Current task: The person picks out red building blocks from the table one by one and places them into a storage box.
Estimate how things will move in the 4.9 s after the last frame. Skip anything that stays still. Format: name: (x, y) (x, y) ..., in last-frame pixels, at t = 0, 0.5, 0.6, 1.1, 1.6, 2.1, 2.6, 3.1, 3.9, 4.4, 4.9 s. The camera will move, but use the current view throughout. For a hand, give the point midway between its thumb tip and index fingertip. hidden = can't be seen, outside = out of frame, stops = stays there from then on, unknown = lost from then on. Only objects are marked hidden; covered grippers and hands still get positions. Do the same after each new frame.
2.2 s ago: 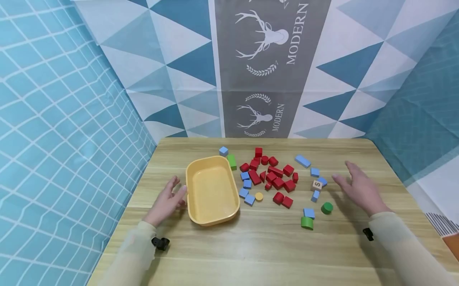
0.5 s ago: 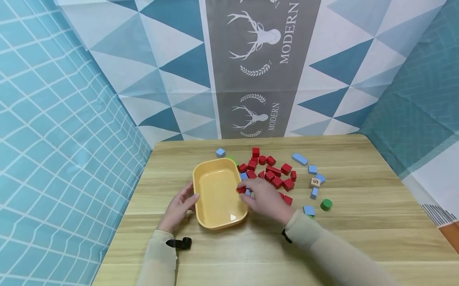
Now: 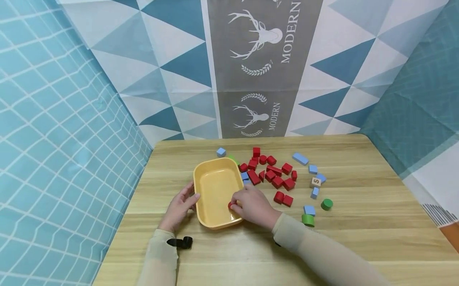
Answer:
red cylinder block: (279, 197) (279, 197) (279, 197) (277, 199) (277, 196) (277, 200) (276, 204) (241, 189) (234, 201) stops
right hand: (227, 209) (228, 208) (233, 200) (268, 202) (271, 198) (271, 205) (269, 209) (233, 191) (228, 201) (229, 201) (282, 207)

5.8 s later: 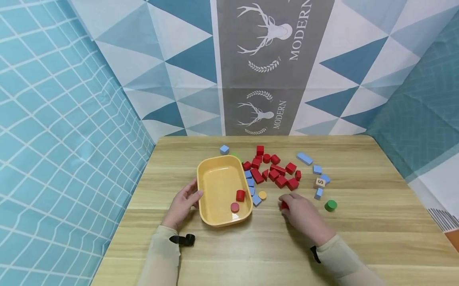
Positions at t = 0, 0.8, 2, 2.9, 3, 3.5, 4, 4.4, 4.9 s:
flat red square block: (285, 205) (240, 203) (237, 211) stops
red cube block: (281, 181) (281, 181) hidden (264, 176) (247, 176) (231, 195) stops
right hand: (277, 206) (235, 206) (272, 178) (256, 179) (245, 179) (227, 198) stops

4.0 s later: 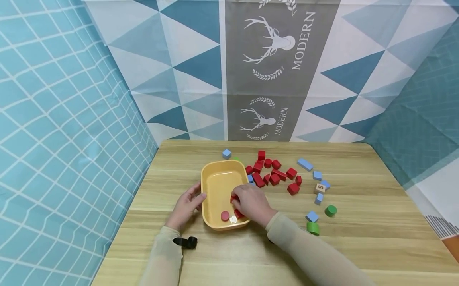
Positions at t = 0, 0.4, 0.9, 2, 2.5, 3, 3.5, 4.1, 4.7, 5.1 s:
red cube block: (293, 189) (293, 189) (293, 189) hidden (273, 182) (228, 193) (228, 193) (221, 190) stops
right hand: (229, 201) (229, 201) (229, 200) (280, 187) (266, 185) (222, 194) (220, 194) (223, 197) stops

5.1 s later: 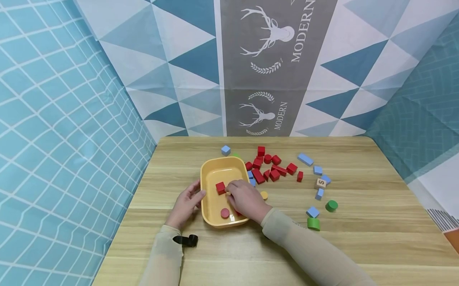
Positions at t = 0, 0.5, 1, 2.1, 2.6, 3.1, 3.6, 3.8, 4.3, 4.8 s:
long red rectangular block: (258, 176) (258, 176) (258, 176) hidden hidden (257, 173) (258, 173) (258, 172) (259, 175) (219, 193)
right hand: (222, 196) (222, 193) (222, 186) (242, 171) (242, 178) (251, 188) (254, 182) (253, 173) (258, 181) (218, 197)

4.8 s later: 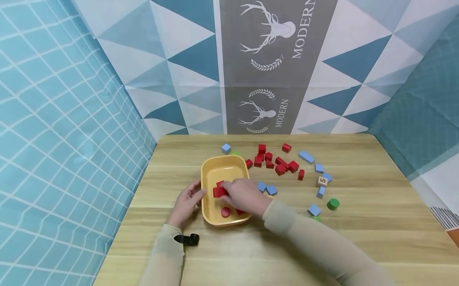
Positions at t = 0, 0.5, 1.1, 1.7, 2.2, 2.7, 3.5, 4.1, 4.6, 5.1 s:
long red rectangular block: (219, 191) (217, 203) stops
red cylinder block: (286, 148) (286, 148) (293, 138) (293, 137) (256, 137) (234, 180) (236, 182) stops
right hand: (218, 196) (218, 198) (291, 139) (292, 142) (250, 144) (226, 183) (227, 183) (226, 181) (239, 160) (242, 164)

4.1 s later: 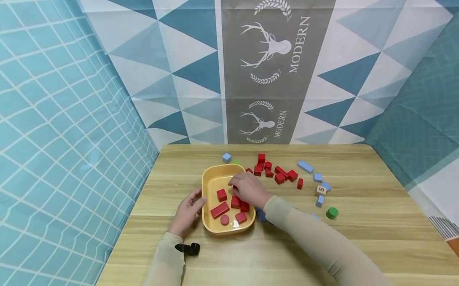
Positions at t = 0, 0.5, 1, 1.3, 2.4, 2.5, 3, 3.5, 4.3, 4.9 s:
red cylinder block: (249, 171) (248, 170) (249, 173) (245, 157) (227, 189) stops
right hand: (226, 188) (239, 168) (241, 172) (236, 161) (222, 193) (222, 193) (222, 193) (222, 193) (236, 166) (254, 172)

